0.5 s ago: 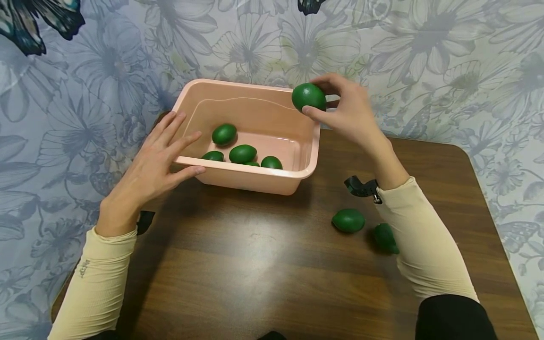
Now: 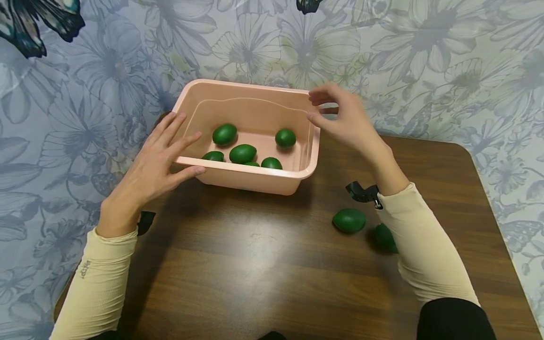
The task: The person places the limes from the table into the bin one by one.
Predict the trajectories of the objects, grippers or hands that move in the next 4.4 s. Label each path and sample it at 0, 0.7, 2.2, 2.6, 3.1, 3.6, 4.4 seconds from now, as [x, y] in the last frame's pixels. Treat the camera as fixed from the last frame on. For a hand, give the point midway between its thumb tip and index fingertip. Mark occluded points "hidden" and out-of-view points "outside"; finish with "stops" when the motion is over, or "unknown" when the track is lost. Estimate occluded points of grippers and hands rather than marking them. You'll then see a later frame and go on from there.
green lime: [386, 238] [386, 238] [386, 238] [390, 235] [393, 233] [395, 211] [370, 150]
right hand: [302, 105] [333, 124] [372, 209] [372, 227] [377, 230] [381, 209] [360, 149]

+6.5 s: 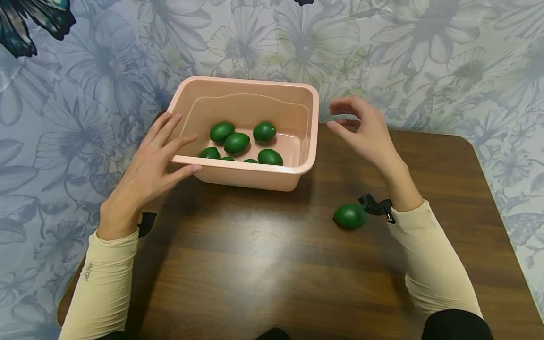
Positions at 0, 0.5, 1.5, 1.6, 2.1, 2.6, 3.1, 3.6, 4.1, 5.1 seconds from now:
green lime: [350, 216] [350, 216] [350, 216] [350, 216] [351, 218] [352, 217] [358, 195] [365, 173] [363, 138] [313, 88]
right hand: [323, 115] [332, 144] [346, 197] [345, 203] [342, 218] [342, 216] [348, 195] [356, 174] [354, 139] [306, 88]

